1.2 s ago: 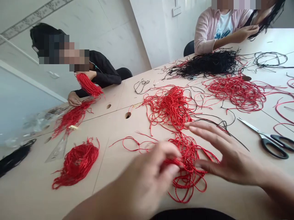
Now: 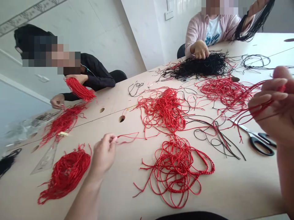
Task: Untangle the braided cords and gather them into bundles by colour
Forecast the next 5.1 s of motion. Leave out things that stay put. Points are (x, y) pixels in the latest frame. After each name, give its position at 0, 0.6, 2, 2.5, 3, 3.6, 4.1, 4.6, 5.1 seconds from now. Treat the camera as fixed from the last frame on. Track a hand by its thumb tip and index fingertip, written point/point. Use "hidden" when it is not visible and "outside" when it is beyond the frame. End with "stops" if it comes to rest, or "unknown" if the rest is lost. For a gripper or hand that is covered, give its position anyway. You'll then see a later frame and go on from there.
small bunch of red braided cords: (120, 138) (194, 133) hidden (121, 145) (101, 149) (55, 182) (43, 194) (87, 157) (111, 138)
tangle of red braided cords: (175, 168) (175, 168) (175, 168) (175, 168) (175, 168) (175, 168) (115, 181) (116, 139) (75, 168)
left hand: (116, 138)/(116, 141) (185, 138)/(188, 139) unknown
right hand: (276, 78)/(261, 80) (204, 134)/(199, 130) (194, 107)/(190, 95) (101, 124)/(99, 135) (92, 150)/(78, 130) (143, 165)/(130, 146) (126, 187)/(120, 170) (124, 134)/(132, 135) (84, 133)/(85, 142)

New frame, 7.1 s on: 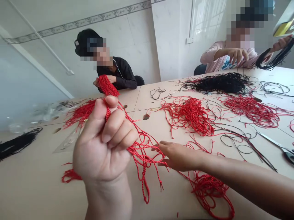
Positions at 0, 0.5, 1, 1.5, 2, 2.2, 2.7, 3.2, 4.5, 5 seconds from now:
small bunch of red braided cords: (133, 147) (116, 132) (127, 118) (169, 127) (138, 125) (143, 126) (177, 128) (147, 128) (164, 132) (180, 134)
tangle of red braided cords: (209, 188) (209, 188) (209, 188) (209, 188) (209, 188) (209, 188) (209, 188) (212, 171) (227, 168) (226, 168)
left hand: (102, 104)/(111, 105) (71, 100)/(85, 100) (129, 100)/(131, 106) (169, 108)/(175, 116) (117, 103)/(122, 102) (130, 102)/(135, 100) (188, 115)/(180, 125) (135, 104)/(141, 107) (160, 109)/(167, 112) (187, 117)/(191, 124)
right hand: (158, 163)/(151, 153) (165, 126)/(169, 132) (232, 55)/(226, 67) (164, 113)/(168, 116) (183, 151)/(185, 149) (187, 149)/(186, 153) (180, 112)/(185, 114) (191, 136)/(193, 138) (216, 125)/(210, 112) (210, 130)/(207, 112)

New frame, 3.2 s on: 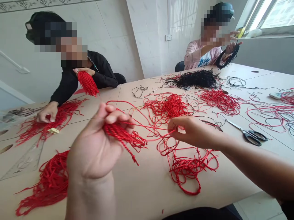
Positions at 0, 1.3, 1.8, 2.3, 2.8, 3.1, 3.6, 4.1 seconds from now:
small bunch of red braided cords: (120, 132) (140, 134) (156, 134) (151, 134) (164, 132) (161, 131) (137, 121) (135, 129)
left hand: (104, 106)/(107, 109) (134, 109)/(141, 112) (161, 115)/(166, 122) (152, 113)/(152, 114) (188, 137)/(178, 133) (179, 127)/(171, 131) (149, 123)/(140, 134) (122, 109)/(125, 110)
right hand: (170, 133)/(171, 135) (187, 121)/(182, 109) (183, 127)/(178, 109) (189, 134)/(186, 125) (180, 111)/(184, 93) (175, 112)/(179, 99) (178, 121)/(174, 120) (182, 133)/(177, 128)

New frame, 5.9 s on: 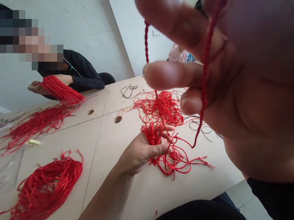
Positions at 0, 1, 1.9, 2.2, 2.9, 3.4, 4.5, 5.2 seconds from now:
small bunch of red braided cords: (154, 139) (118, 135) (108, 137) (95, 142) (143, 136) (146, 147) (143, 143) (149, 145)
tangle of red braided cords: (175, 160) (173, 156) (174, 148) (175, 147) (178, 141) (178, 141) hidden hidden
left hand: (172, 147)/(170, 132) (124, 129)/(117, 133) (92, 118)/(93, 103) (77, 116)/(70, 100) (156, 136)/(152, 115) (146, 131)/(150, 114) (136, 127)/(139, 116) (141, 128)/(140, 118)

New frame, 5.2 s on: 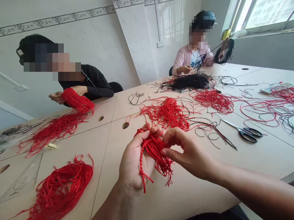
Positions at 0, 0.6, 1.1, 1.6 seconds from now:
small bunch of red braided cords: (156, 150) (163, 150) (165, 153) (165, 155)
left hand: (148, 133)/(148, 124) (159, 138)/(155, 120) (173, 138)/(164, 120) (178, 147)/(179, 135)
right hand: (161, 150)/(166, 146) (164, 132)/(169, 130) (169, 134)/(164, 134) (173, 142)/(173, 146)

